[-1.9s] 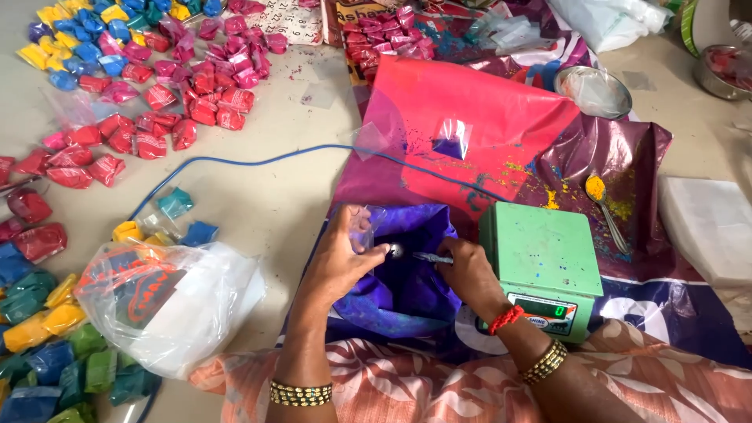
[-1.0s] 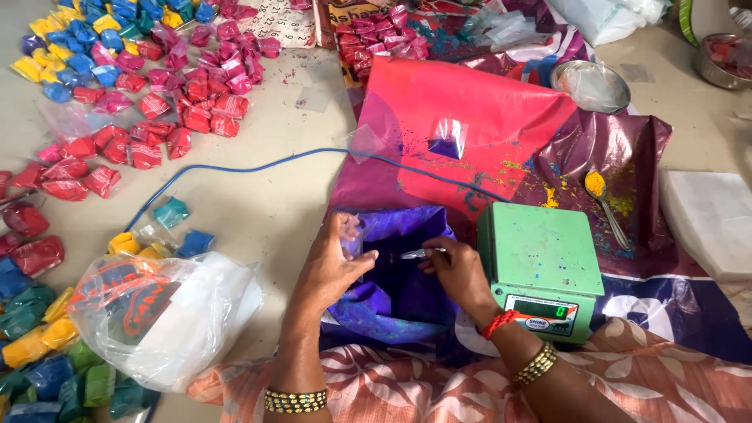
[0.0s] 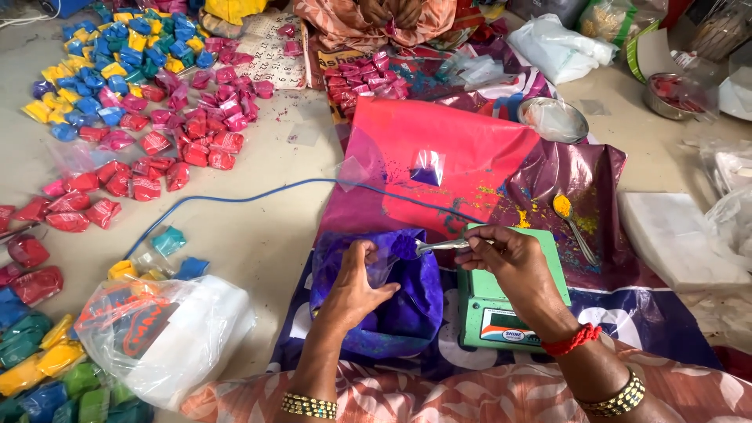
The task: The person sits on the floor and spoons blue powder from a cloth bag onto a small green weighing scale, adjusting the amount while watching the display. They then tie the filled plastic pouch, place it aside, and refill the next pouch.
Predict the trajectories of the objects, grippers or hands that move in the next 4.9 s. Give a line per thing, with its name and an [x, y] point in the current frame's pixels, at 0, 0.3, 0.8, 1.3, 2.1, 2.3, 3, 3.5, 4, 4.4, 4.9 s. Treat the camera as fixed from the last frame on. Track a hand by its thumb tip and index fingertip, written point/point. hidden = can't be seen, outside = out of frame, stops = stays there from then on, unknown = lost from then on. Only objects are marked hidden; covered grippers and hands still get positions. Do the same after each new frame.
metal spoon with blue powder traces: [441, 246] [437, 249] [427, 251] [456, 234] [431, 269] [423, 279] stops
clear pouch with blue powder: [380, 261] [378, 263] [391, 265] [376, 256] [417, 265] [435, 276] [520, 250] [517, 255] stops
left hand: [397, 287]/[372, 247] [398, 284]/[372, 243] [405, 285]/[383, 244] [396, 271]/[372, 241] [428, 284]/[404, 247] [452, 293]/[431, 253] [457, 283]/[439, 249] [447, 279]/[431, 250] [416, 260]/[409, 246] [404, 252]/[401, 244] [389, 244]/[389, 239]
right hand: [475, 240]/[466, 237] [470, 243]/[461, 241] [444, 250]/[436, 245] [491, 238]/[485, 230] [432, 274]/[429, 251] [446, 293]/[446, 273] [531, 256]/[529, 250] [535, 268]/[534, 258] [577, 254]/[570, 243] [592, 246]/[589, 234] [593, 245]/[591, 233]

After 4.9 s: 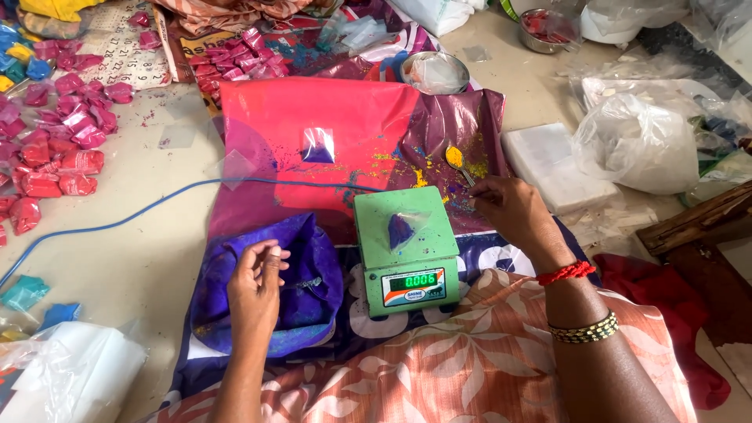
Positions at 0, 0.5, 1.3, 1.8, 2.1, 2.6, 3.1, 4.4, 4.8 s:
metal spoon with blue powder traces: [301, 284] [301, 284] [296, 294] [281, 290] [292, 285] [318, 271] [332, 274] [451, 228] [454, 230]
left hand: [277, 251]/[279, 244] [257, 245]/[266, 241] [212, 251]/[229, 245] [209, 253]/[226, 246] [210, 253]/[227, 248] [218, 247]/[234, 242] [219, 250]/[235, 246] [231, 254]/[244, 248] [232, 253]/[245, 248]
right hand: [476, 204]/[474, 192] [463, 205]/[456, 201] [322, 292]/[322, 272] [305, 284]/[299, 278] [326, 272]/[319, 268] [356, 264]/[350, 259] [380, 265]/[374, 263] [486, 233]/[480, 221] [485, 248]/[474, 228]

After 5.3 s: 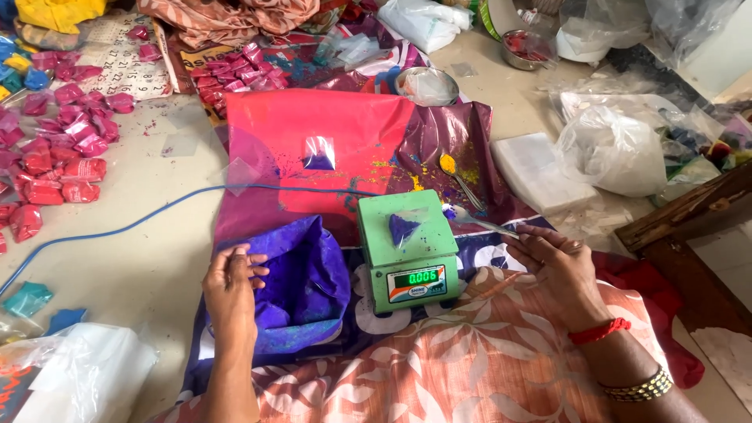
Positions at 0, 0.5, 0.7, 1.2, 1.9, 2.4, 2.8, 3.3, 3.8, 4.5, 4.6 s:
metal spoon with blue powder traces: [484, 223] [489, 224] [487, 226] [443, 227] [280, 279] [294, 273] [398, 245] [472, 224] [456, 216] [438, 214] [455, 214]
left hand: [241, 251]/[250, 247] [243, 252]/[252, 248] [244, 253]/[251, 249] [239, 253]/[248, 248] [226, 252]/[236, 246] [225, 252]/[235, 245] [229, 252]/[237, 246] stops
right hand: [533, 234]/[521, 231] [531, 234]/[522, 229] [524, 235]/[517, 228] [489, 236]/[481, 227] [303, 281]/[299, 273] [344, 269]/[336, 264] [463, 249]/[453, 243] [522, 230]/[511, 227] [496, 217]/[489, 215] [476, 235]/[468, 219] [498, 230]/[493, 217]

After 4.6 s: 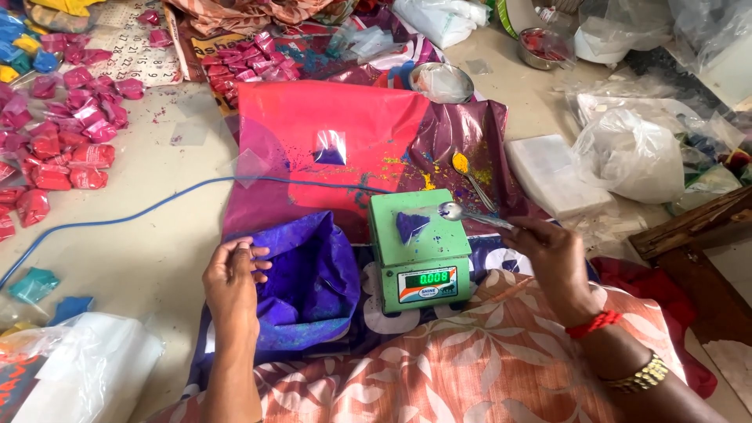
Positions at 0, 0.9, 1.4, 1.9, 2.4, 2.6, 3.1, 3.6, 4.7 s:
metal spoon with blue powder traces: [479, 217] [494, 233] [317, 288] [294, 295] stops
clear pouch with blue powder: [414, 226] [414, 226] [414, 226] [409, 222] [375, 198] [347, 227] [344, 237] [354, 240] [318, 149]
left hand: [244, 246]/[253, 241] [246, 245]/[255, 240] [243, 249]/[252, 243] [274, 241]/[282, 237] [337, 246]/[339, 236] [347, 247]/[349, 233] [334, 244]/[342, 252] [336, 250]/[346, 244] [266, 240]/[272, 231]
right hand: [516, 234]/[511, 220] [541, 251]/[530, 243] [345, 290]/[337, 281] [425, 215]/[433, 215] [388, 213]/[386, 204] [369, 238]/[364, 228] [383, 249]/[372, 239] [378, 246]/[376, 234] [339, 151]/[332, 147]

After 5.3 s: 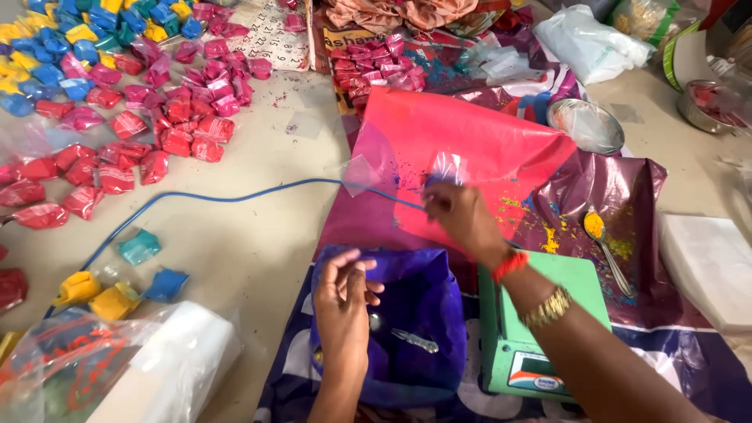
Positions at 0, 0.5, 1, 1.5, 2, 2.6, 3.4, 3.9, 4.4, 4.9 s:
empty clear plastic pouch: hidden hidden hidden hidden hidden [369, 394] [497, 380] [532, 400] [533, 400] [503, 398]
left hand: [361, 265]/[363, 254] [361, 281]/[362, 266] [127, 363]/[125, 359] [140, 344]/[132, 328] [136, 348]/[122, 344] [333, 417]/[318, 385] [440, 390]/[434, 389] [427, 408]/[432, 391] outside/[455, 381] outside/[477, 359]
right hand: [435, 207]/[427, 198] [448, 375]/[442, 351] outside/[519, 403] outside/[515, 411] outside/[511, 412] outside/[511, 401] [556, 387]/[552, 360] [533, 389]/[546, 374] [537, 388]/[550, 377] [512, 408]/[531, 393]

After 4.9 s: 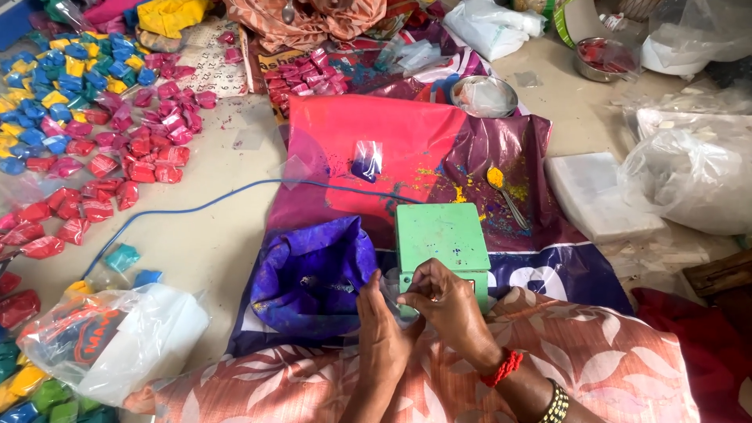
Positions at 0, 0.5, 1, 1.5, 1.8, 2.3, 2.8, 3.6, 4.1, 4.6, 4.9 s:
empty clear plastic pouch: [397, 294] [394, 301] [393, 304] [392, 303] [390, 300] [390, 301] [388, 301] [387, 299] [386, 300] [386, 300] [389, 308]
left hand: [426, 315]/[375, 271] [420, 322]/[374, 279] [406, 326]/[376, 277] [399, 324]/[376, 278] [398, 322]/[376, 278] [410, 321]/[375, 276] [403, 317]/[378, 280] [405, 314]/[377, 281] [405, 314]/[376, 283] [403, 316]/[378, 283] [399, 316]/[381, 289]
right hand: [402, 298]/[415, 286] [397, 312]/[396, 289] [398, 322]/[394, 311] [397, 326]/[392, 317] [397, 324]/[394, 316] [389, 319]/[391, 313] [387, 325]/[389, 320] [386, 329]/[388, 325] [383, 331]/[386, 324] [383, 332]/[387, 320] [395, 335]/[391, 317]

